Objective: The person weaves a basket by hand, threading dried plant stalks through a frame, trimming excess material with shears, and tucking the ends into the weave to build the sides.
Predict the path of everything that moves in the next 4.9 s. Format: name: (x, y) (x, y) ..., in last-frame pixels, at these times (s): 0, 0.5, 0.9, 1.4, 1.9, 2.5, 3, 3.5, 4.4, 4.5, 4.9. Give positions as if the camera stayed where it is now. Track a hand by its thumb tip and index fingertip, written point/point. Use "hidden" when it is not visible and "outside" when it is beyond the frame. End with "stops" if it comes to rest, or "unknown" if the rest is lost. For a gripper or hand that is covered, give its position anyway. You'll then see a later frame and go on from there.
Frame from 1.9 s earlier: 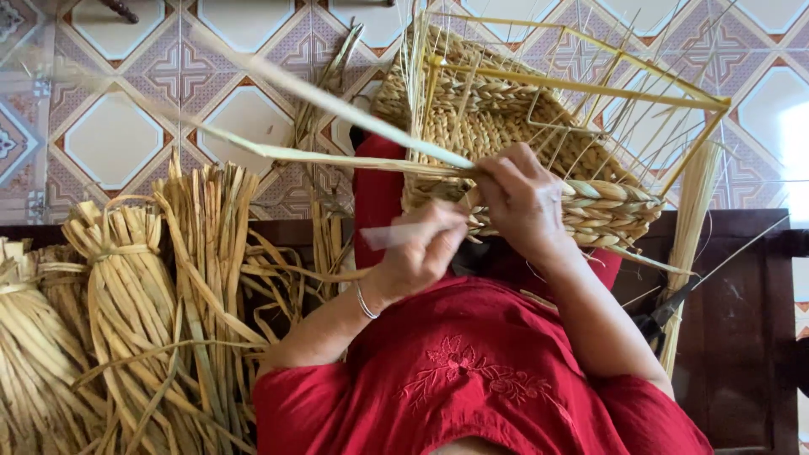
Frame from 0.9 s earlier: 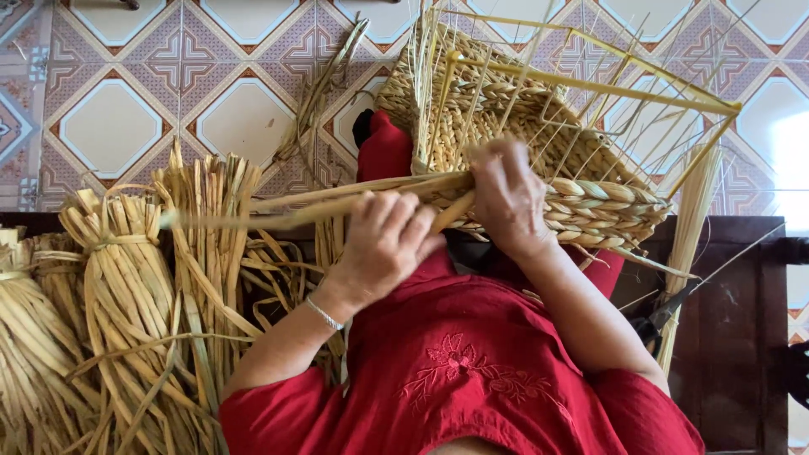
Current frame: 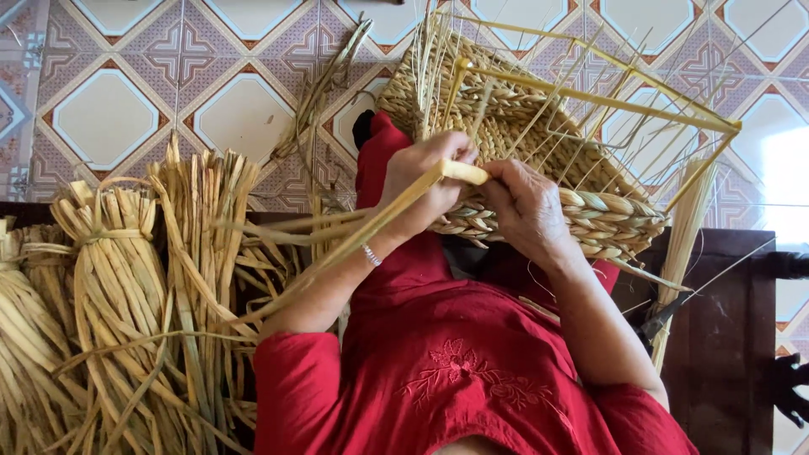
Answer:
woven basket with yellow wire frame: (546, 158) (550, 158) (544, 161) (541, 159) (533, 157) (533, 157) (536, 160) (540, 162) (529, 165) stops
pale green dried stalk: (303, 230) (322, 266) (322, 212) (297, 260) (354, 98) (399, 63) (527, 70) (521, 80) (320, 155) (319, 160) (290, 176)
left hand: (473, 156)/(463, 153) (465, 215)/(466, 192) (420, 192)/(413, 186) (417, 227)/(406, 210) (445, 185)/(450, 169) (430, 156)/(436, 133) (439, 149)/(455, 127) (413, 148)/(424, 132) (348, 163)/(365, 165) (402, 214)/(401, 206) (391, 153)/(392, 149)
right hand: (485, 181)/(485, 172) (469, 180)/(466, 173) (466, 170)/(469, 174) (455, 174)/(451, 165) (465, 170)/(462, 161) (438, 176)/(447, 144) (432, 185)/(445, 161) (434, 189)/(443, 162) (447, 173)/(454, 134) (447, 173)/(458, 125) (433, 180)/(445, 142)

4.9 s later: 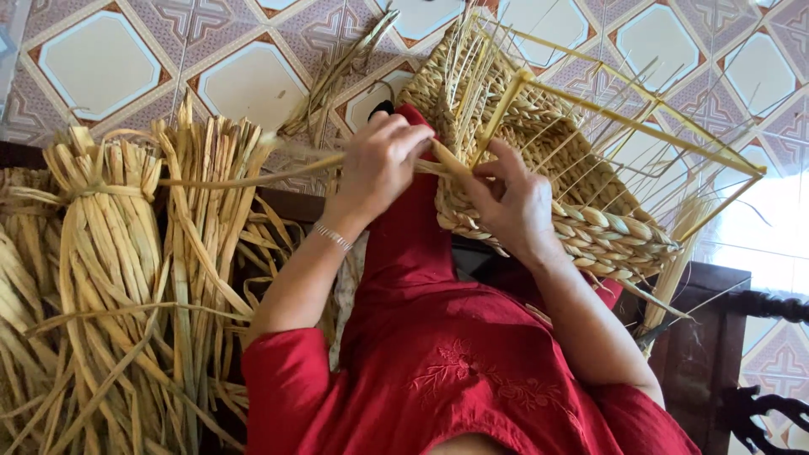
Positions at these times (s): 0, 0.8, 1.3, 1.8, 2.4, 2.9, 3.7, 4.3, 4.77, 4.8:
woven basket with yellow wire frame: (566, 177) (566, 128) (521, 136) (530, 147) (514, 154) (526, 152) (528, 158) (521, 155) stops
pale green dried stalk: (322, 154) (597, 64) (550, 115) (551, 152) (538, 184) (570, 179) (496, 190) (510, 199) (549, 156) (548, 157)
left hand: (428, 146)/(430, 142) (377, 112)/(353, 87) (391, 147)/(368, 124) (393, 167)/(384, 141) (569, 221)/(578, 215) (608, 212)/(616, 206) (561, 210)/(557, 200) (570, 262)/(593, 237) (580, 210)/(595, 195) (578, 207)/(589, 196)
right hand: (469, 179)/(488, 143) (727, 149)/(734, 110) (665, 184)/(676, 162) (663, 199)/(674, 175) (639, 216)/(639, 206) (638, 217)/(642, 207) (615, 226)/(618, 216) (622, 207)/(647, 190) (618, 219)/(616, 211) (618, 218)/(618, 210)

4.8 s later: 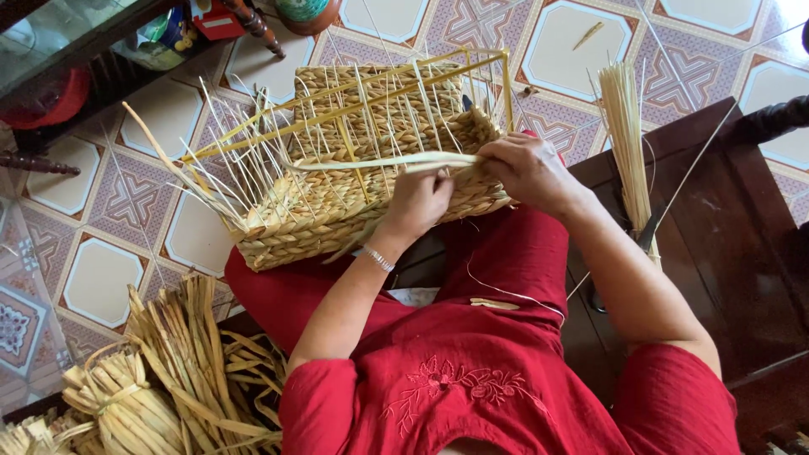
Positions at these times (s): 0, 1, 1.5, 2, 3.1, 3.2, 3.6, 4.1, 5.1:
pale green dried stalk: (386, 162) (358, 224) hidden hidden (336, 230) (342, 238) hidden hidden (426, 249)
left hand: (454, 175)/(457, 160) (423, 189)/(425, 182) (464, 230)/(468, 191) (448, 163)/(446, 152) (398, 202)/(406, 189) (406, 207)/(412, 188) (420, 196)/(419, 179) (440, 157)/(431, 148) (398, 211)/(399, 206)
right hand: (486, 165)/(481, 158) (473, 167)/(479, 165) (470, 164)/(460, 151) (472, 168)/(467, 159) (452, 156)/(457, 154) (451, 154)/(455, 144) (442, 175)/(432, 160) (449, 174)/(441, 163) (445, 164)/(450, 166)

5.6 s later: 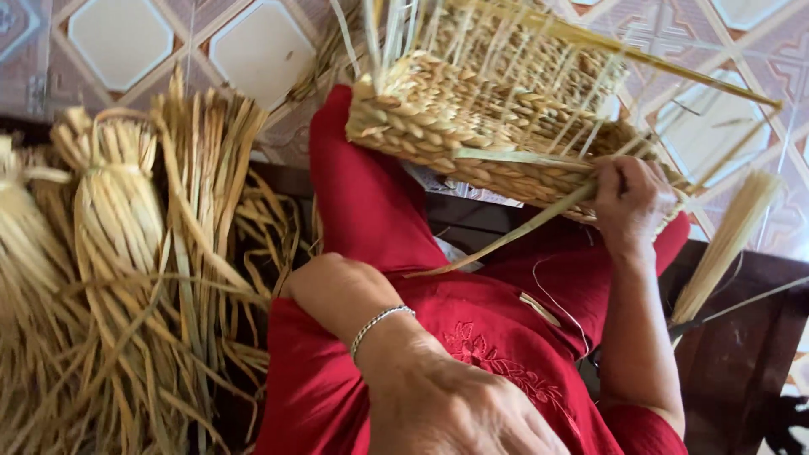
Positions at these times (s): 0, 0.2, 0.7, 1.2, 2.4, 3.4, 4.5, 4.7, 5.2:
woven basket with yellow wire frame: (518, 126) (512, 125) (519, 123) (511, 121) (548, 112) (546, 120) (552, 121) (555, 121) (562, 120)
long tan dried stalk: hidden hidden hidden hidden (408, 158) (420, 166) (489, 227) (506, 219) (421, 157)
pale green dried stalk: (518, 231) (517, 231) (537, 232) (532, 234) (521, 233) hidden hidden hidden hidden
left hand: (454, 441)/(453, 432) (451, 447)/(461, 440) (247, 123)/(247, 119) (249, 149)/(244, 145) (599, 175)/(606, 160) (567, 152)/(571, 139) (520, 157)/(526, 149) (534, 174)/(538, 160) (527, 165)/(534, 156)
right hand: (608, 166)/(603, 171) (607, 164)/(606, 172) (627, 178)/(621, 178) (623, 177)/(623, 182) (608, 186)/(620, 187) (595, 174)/(597, 155) (591, 157)/(592, 159) (596, 152)/(607, 139) (583, 180)/(586, 156)

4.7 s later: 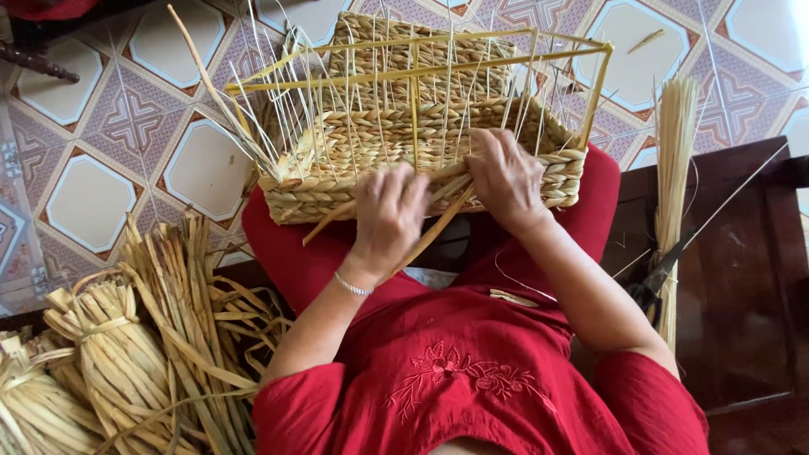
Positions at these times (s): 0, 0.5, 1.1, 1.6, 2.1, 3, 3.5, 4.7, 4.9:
long tan dried stalk: (423, 243) (320, 225) (350, 195) (356, 207) (326, 214) (324, 217) (337, 207) (331, 240) (330, 240)
left hand: (431, 193)/(426, 181) (418, 190)/(419, 181) (440, 196)/(443, 167) (465, 159)/(459, 148) (450, 203)/(448, 190) (473, 205)/(467, 177) (437, 181)/(436, 170) (445, 228)/(423, 174) (428, 207)/(426, 183)
right hand: (471, 154)/(472, 141) (466, 185)/(456, 165) (471, 165)/(474, 157) (475, 165)/(473, 155) (459, 165)/(457, 160) (466, 170)/(462, 159) (466, 165)/(467, 156) (446, 156)/(457, 133) (443, 167)/(441, 155)

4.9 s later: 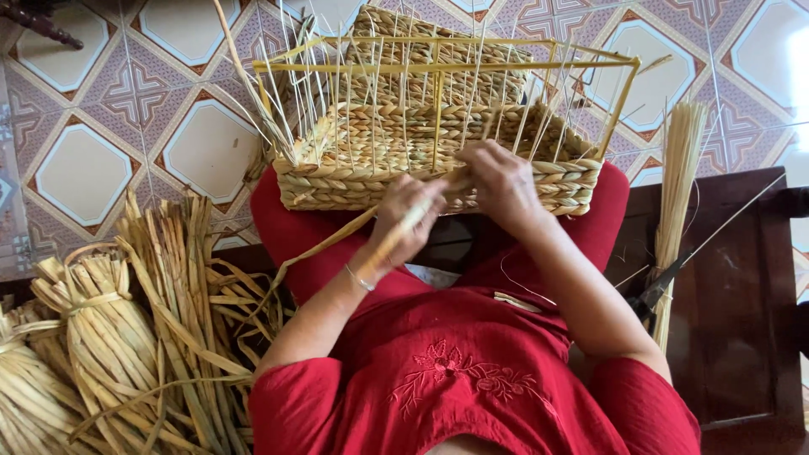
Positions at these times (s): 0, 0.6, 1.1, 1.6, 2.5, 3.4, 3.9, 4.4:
long tan dried stalk: (344, 231) (301, 268) (323, 274) (411, 236) (347, 173) (344, 158) (314, 221) (316, 224)
left hand: (445, 206)/(444, 182) (468, 163)/(462, 148) (450, 199)/(455, 180) (408, 189)/(411, 178) (442, 180)/(447, 173) (439, 180)/(432, 178) (398, 164)/(425, 141) (399, 158)/(407, 150)

